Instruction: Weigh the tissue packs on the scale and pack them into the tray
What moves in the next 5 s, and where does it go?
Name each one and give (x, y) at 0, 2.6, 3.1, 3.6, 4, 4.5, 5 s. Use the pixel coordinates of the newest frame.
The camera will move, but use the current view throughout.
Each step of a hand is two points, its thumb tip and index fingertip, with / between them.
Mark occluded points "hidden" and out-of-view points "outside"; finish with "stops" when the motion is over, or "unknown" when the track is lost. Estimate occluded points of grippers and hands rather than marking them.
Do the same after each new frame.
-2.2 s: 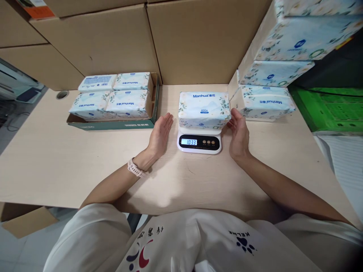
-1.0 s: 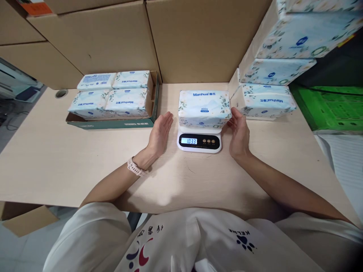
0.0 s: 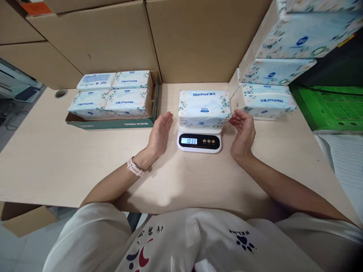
floral tissue pack: (265, 101) (265, 101) (265, 103) (205, 102) (206, 106) stops
left hand: (160, 114)/(170, 110) (214, 67)/(225, 64) unknown
right hand: (249, 118)/(233, 110) (315, 98)/(296, 86) (297, 102)/(273, 95) unknown

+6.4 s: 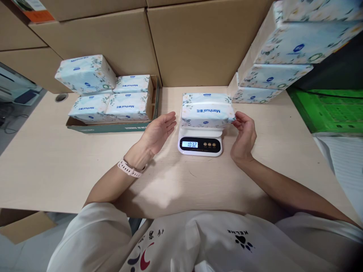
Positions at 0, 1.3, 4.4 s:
floral tissue pack: (323, 9) (323, 9) (203, 113)
left hand: (172, 115)/(177, 111) (173, 113)/(180, 108) (178, 113)/(182, 102)
right hand: (251, 120)/(235, 113) (249, 120)/(234, 115) (231, 123)/(229, 104)

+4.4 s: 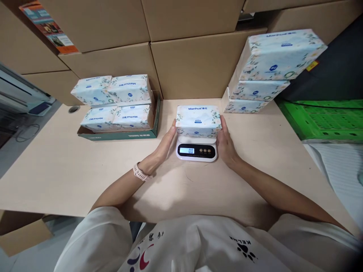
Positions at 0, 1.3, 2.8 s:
left hand: (175, 122)/(180, 112) (160, 122)/(169, 118) (161, 122)/(171, 119)
right hand: (222, 130)/(221, 114) (240, 129)/(230, 119) (240, 131)/(224, 130)

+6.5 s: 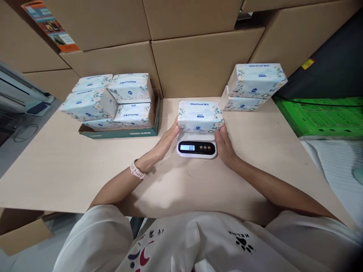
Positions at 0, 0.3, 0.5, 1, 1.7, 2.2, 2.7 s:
left hand: (181, 122)/(185, 108) (178, 126)/(179, 116) (167, 123)/(170, 123) stops
right hand: (215, 131)/(215, 113) (220, 131)/(219, 114) (231, 127)/(229, 113) (233, 126)/(228, 114) (233, 126)/(226, 114) stops

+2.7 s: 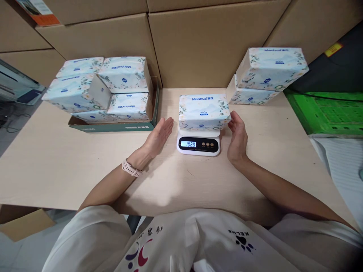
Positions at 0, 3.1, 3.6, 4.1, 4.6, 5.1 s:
floral tissue pack: (271, 69) (238, 71) (200, 109) stops
left hand: (164, 116)/(171, 117) (216, 74)/(217, 61) unknown
right hand: (240, 122)/(230, 110) (263, 84)/(253, 71) (218, 121)/(217, 104) (239, 119)/(233, 105) (238, 118)/(230, 105) (240, 118)/(230, 106)

